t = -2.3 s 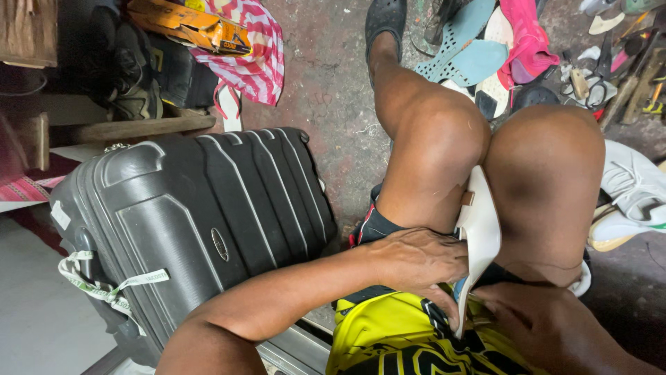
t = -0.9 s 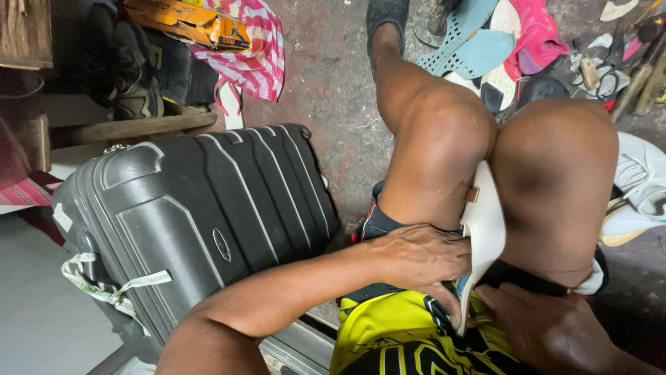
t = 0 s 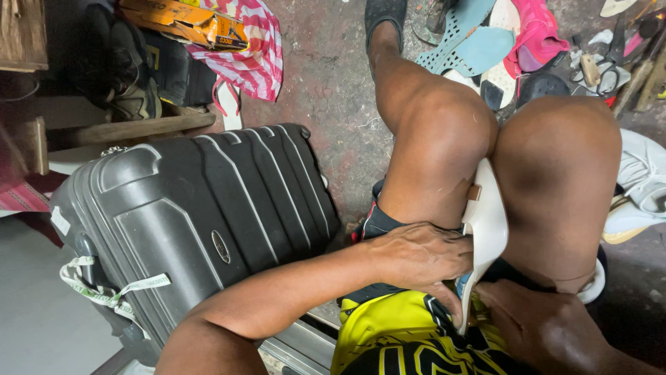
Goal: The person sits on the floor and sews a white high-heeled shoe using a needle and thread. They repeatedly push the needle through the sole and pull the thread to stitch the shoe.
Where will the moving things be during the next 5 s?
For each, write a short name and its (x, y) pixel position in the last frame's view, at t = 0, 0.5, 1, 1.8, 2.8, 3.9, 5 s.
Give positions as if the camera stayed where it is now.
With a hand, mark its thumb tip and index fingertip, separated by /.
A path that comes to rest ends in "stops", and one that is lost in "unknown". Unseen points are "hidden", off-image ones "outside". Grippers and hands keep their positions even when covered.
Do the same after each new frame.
wooden-handled stitching awl: hidden hidden hidden (504, 297) (487, 288) (485, 292) (527, 308)
thin sewing thread: hidden hidden hidden (466, 277) (464, 280) (460, 281) (511, 301)
left hand: (453, 323)/(456, 264) (452, 320)/(446, 266) (459, 322)/(456, 293) (413, 272)/(413, 272) (449, 288)/(451, 283) (454, 285)/(456, 279) (500, 300)/(503, 286)
right hand: (487, 303)/(482, 294) (480, 298)/(484, 298) (509, 318)/(495, 306) (508, 300)/(495, 287) (499, 313)/(501, 298) (481, 302)/(540, 320) (515, 314)/(570, 335)

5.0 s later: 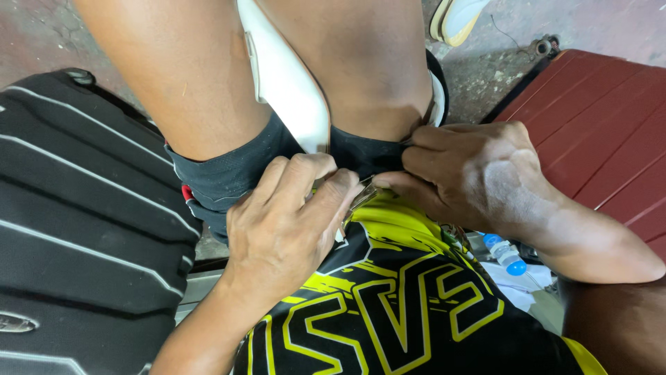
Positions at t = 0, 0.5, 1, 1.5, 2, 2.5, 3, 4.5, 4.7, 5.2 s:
wooden-handled stitching awl: (387, 174) (388, 171) (385, 169) (380, 180) (394, 153) (391, 162) (392, 156) (424, 169) (416, 156) hidden
thin sewing thread: (364, 181) (364, 176) (356, 174) (351, 159) (346, 160) (347, 174) (356, 172) (370, 185) (364, 178) (354, 157)
left hand: (353, 188)/(346, 174) (355, 183)/(347, 165) (337, 186)/(337, 162) (340, 179)/(331, 166) (340, 184)/(329, 167) (335, 184)/(324, 168) (345, 185)/(333, 164) (332, 188)/(350, 130) (346, 204)/(369, 128) (356, 209)/(337, 95)
right hand: (377, 188)/(431, 177) (380, 180)/(430, 172) (374, 181)/(426, 172) (368, 231)/(417, 200) (355, 165)/(364, 158) (362, 176)/(370, 167) (379, 174)/(383, 166) (387, 194)/(402, 183) (374, 175)/(390, 165) (433, 94)/(438, 99)

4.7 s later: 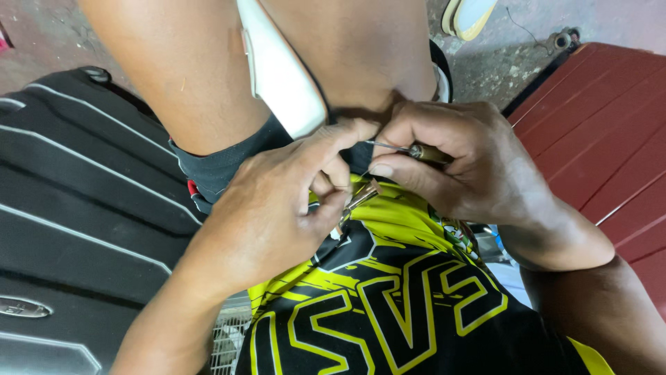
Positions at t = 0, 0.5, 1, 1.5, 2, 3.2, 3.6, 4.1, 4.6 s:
wooden-handled stitching awl: (415, 151) hidden hidden hidden (387, 161) (368, 180) (397, 158) (447, 119) (389, 118)
thin sewing thread: (362, 173) (355, 151) (353, 151) hidden hidden (338, 162) (288, 176) (340, 171) (332, 177)
left hand: (344, 200)/(367, 122) (354, 205)/(332, 88) (353, 201)/(330, 85) (349, 198)/(331, 94) (331, 190)/(322, 116) (258, 194)/(250, 174) (272, 176)/(262, 190) (286, 193)/(275, 177) (307, 193)/(231, 203)
right hand: (373, 170)/(389, 161) (435, 88)/(441, 93) (530, 66)/(540, 24) (375, 170)/(362, 135) (382, 169)/(367, 129) (345, 219)/(343, 125) (330, 203)/(331, 149) (420, 151)/(426, 170) (377, 137)/(390, 164)

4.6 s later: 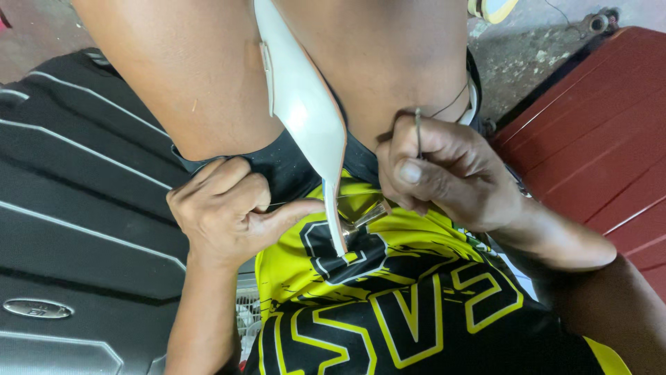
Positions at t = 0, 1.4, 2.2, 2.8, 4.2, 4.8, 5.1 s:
white high-heeled shoe: (314, 125) (311, 135) (326, 135) (324, 133) (314, 129) (324, 132) (318, 128)
wooden-handled stitching awl: (418, 144) (370, 202) (347, 219) (352, 216) (370, 194) (376, 194) (361, 192)
thin sewing thread: (352, 196) (444, 123) stops
left hand: (323, 206)/(247, 217) (300, 249)/(312, 170) (314, 251)/(326, 177) (323, 247)/(326, 177) (350, 241)/(338, 176) (351, 242)/(341, 175) (343, 237)/(323, 172)
right hand: (405, 166)/(415, 190) (388, 207)/(371, 193) (375, 220)/(344, 211) (381, 217)/(354, 208) (392, 196)/(364, 184) (390, 193)/(369, 193) (386, 192)/(355, 181)

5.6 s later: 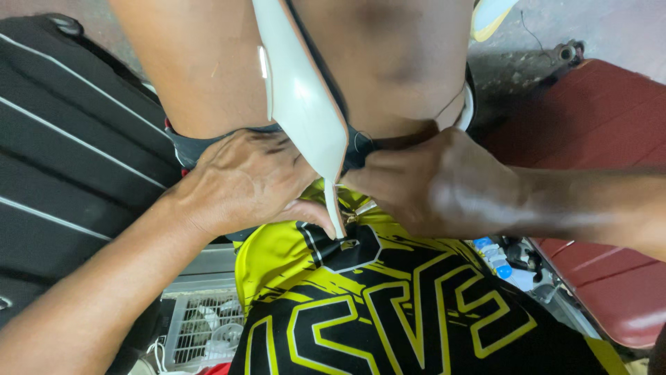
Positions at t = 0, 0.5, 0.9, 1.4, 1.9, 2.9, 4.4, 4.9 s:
white high-heeled shoe: (312, 115) (307, 121) (304, 121) (316, 133) (317, 119) (317, 119) (317, 112) (318, 112)
wooden-handled stitching awl: (348, 185) (349, 191) (345, 192) (347, 204) (349, 192) (345, 185) (348, 184) (364, 186)
thin sewing thread: (445, 107) (445, 107) (445, 107) (445, 107) (445, 107) (309, 185) (312, 184) (364, 175)
left hand: (325, 231)/(311, 165) (320, 234)/(303, 171) (322, 230)/(299, 168) (324, 241)/(309, 178) (277, 218)/(270, 193) (294, 181)/(304, 174) (341, 205)/(306, 177) (337, 199)/(299, 163)
right hand: (376, 187)/(348, 184) (354, 200)/(342, 200) (357, 196)/(348, 198) (354, 210)/(357, 209) (361, 196)/(350, 190) (359, 192)/(344, 178) (339, 191)/(397, 190) (394, 177)/(440, 178)

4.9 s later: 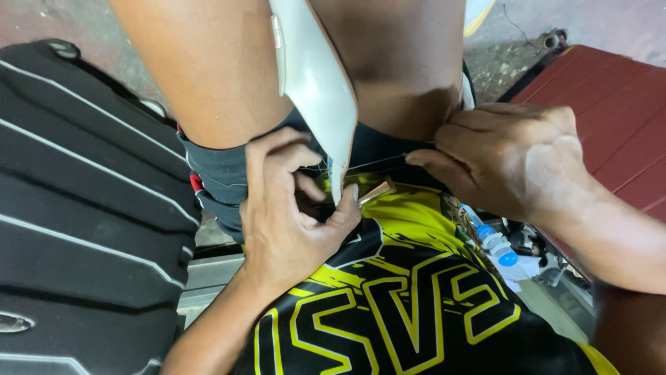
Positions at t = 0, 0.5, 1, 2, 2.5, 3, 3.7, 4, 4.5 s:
wooden-handled stitching awl: (374, 173) (393, 173) (415, 173) (422, 166) hidden hidden (409, 162) (380, 172) (382, 176)
thin sewing thread: (373, 162) (383, 182) (374, 188) (361, 188) (358, 153) (357, 156) (353, 162) (333, 170) (302, 167)
left hand: (348, 189)/(310, 153) (368, 190)/(378, 166) (354, 185)/(362, 157) (377, 201)/(394, 119) (374, 198)/(357, 100) (374, 196)/(369, 93) (292, 174)/(297, 148) (301, 178)/(263, 212) (270, 175)/(258, 160)
right hand: (402, 162)/(447, 160) (394, 185)/(431, 173) (376, 210)/(374, 150) (382, 194)/(408, 182) (497, 67)/(502, 81) unknown

